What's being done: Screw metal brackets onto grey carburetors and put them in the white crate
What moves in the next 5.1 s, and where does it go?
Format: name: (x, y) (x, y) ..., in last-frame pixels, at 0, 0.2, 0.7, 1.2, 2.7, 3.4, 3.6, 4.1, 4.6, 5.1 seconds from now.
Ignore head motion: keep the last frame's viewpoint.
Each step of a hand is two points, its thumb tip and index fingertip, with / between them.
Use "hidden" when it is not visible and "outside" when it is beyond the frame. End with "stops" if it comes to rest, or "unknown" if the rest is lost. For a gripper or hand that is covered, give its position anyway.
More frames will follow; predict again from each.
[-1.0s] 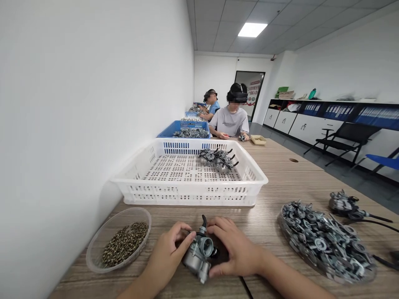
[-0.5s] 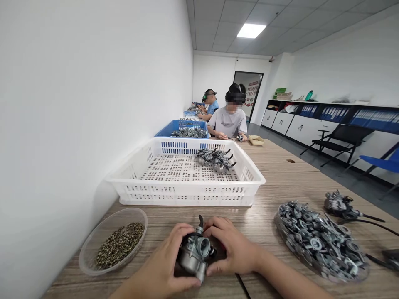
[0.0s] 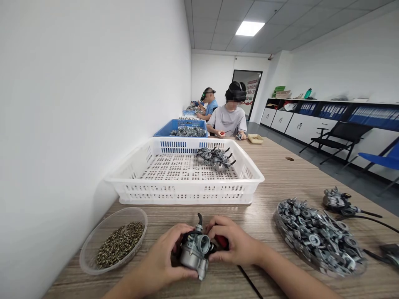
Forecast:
grey carburetor: (195, 251) (195, 250) (196, 250) (195, 250) (196, 251) (195, 249) (194, 250) (188, 261) (198, 266) (211, 235)
left hand: (195, 278)/(196, 232) (196, 277)/(195, 233) (195, 276)/(192, 233) (195, 274)/(192, 236) (196, 276)/(192, 237) (195, 261)/(185, 238) (193, 259)/(186, 239) (181, 241)/(179, 252) (187, 248)/(189, 242) (180, 243)/(184, 228)
right hand: (209, 265)/(209, 246) (207, 259)/(209, 241) (207, 258)/(212, 242) (208, 253)/(209, 238) (220, 252)/(210, 243) (214, 257)/(212, 244) (215, 263)/(210, 241) (215, 260)/(209, 242) outside/(188, 249) (216, 235)/(210, 217)

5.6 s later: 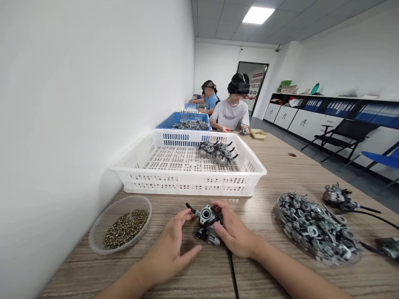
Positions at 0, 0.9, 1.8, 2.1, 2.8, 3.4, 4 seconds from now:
left hand: (194, 244)/(191, 212) (193, 232)/(195, 223) (191, 233)/(197, 226) (192, 234)/(196, 228) (196, 234)/(192, 229) (194, 233)/(192, 231) (191, 230)/(193, 228)
right hand: (213, 225)/(211, 206) (212, 216)/(208, 218) (213, 215)/(210, 218) (211, 215)/(208, 216) (218, 218)/(219, 209) (233, 226)/(235, 215) (336, 239)/(346, 238)

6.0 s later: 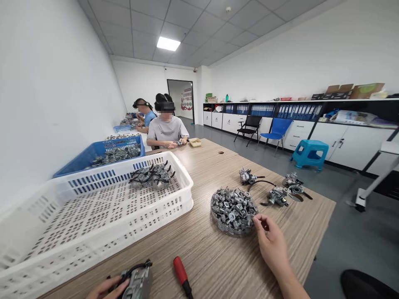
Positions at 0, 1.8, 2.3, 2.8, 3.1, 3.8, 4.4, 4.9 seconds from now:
grey carburetor: hidden hidden hidden (140, 281) (141, 290) outside stops
small metal bracket: hidden hidden (239, 199) (245, 196) (175, 238) outside outside outside
right hand: (255, 217)/(255, 221) (235, 197)/(237, 195) (238, 197)/(241, 198) (239, 189)/(239, 190) (180, 239)/(182, 239) outside outside outside

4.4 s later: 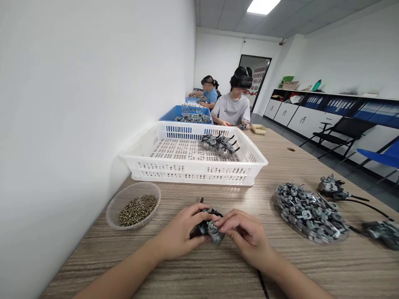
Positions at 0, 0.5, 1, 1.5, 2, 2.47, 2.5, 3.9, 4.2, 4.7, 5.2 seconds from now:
small metal bracket: (213, 227) (215, 229) (216, 226) (218, 226) (216, 227) (218, 228) (218, 228) (229, 221) (227, 228) (213, 228) (219, 227)
left hand: (206, 239)/(216, 220) (209, 241)/(215, 220) (211, 237)/(212, 219) (214, 237)/(213, 232) (213, 236)/(210, 229) (210, 231)/(213, 228) (211, 232)/(213, 229) (212, 246)/(209, 228) (210, 247)/(208, 224) (207, 239)/(205, 209) (204, 232)/(205, 215)
right hand: (223, 227)/(220, 231) (223, 226)/(226, 226) (224, 222)/(229, 226) (229, 224)/(236, 233) (224, 227)/(228, 229) (215, 237)/(215, 221) (216, 236)/(214, 221) (230, 221)/(225, 218) (223, 231)/(221, 226) (216, 234)/(213, 226) (219, 232)/(217, 224)

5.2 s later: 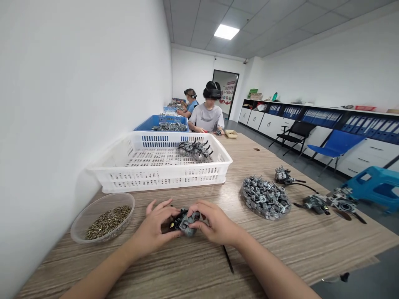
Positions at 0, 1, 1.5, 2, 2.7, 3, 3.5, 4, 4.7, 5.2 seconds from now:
grey carburetor: (185, 222) (187, 228) (183, 231) stops
small metal bracket: (190, 221) (200, 218) (191, 233) stops
left hand: (180, 232)/(181, 216) (179, 225)/(184, 219) (182, 227)/(183, 221) (183, 228)/(183, 224) (185, 230)/(184, 227) (185, 229)/(184, 225) (185, 229)/(183, 225) (185, 231)/(184, 225) (180, 232)/(186, 222) (136, 194)/(141, 191)
right hand: (190, 225)/(187, 219) (195, 225)/(195, 218) (191, 242)/(190, 232) (190, 243)/(188, 234) (191, 247)/(189, 235) (191, 242)/(188, 233) (192, 240)/(187, 233) (191, 246)/(189, 234) (187, 243)/(186, 229) (190, 249)/(190, 216)

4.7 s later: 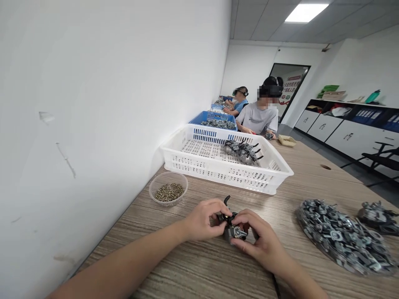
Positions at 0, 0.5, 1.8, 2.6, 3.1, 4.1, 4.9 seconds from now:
left hand: (225, 224)/(232, 218) (192, 176)/(195, 175) (165, 187)/(164, 190) (240, 233)/(251, 233) (240, 235)/(237, 233) (236, 244)/(241, 229) (233, 239)/(241, 229)
right hand: (232, 238)/(232, 224) (234, 245)/(240, 214) (259, 214)/(260, 198) (242, 233)/(244, 235) (241, 234)/(242, 235) (250, 239)/(247, 239) (247, 236)/(245, 235)

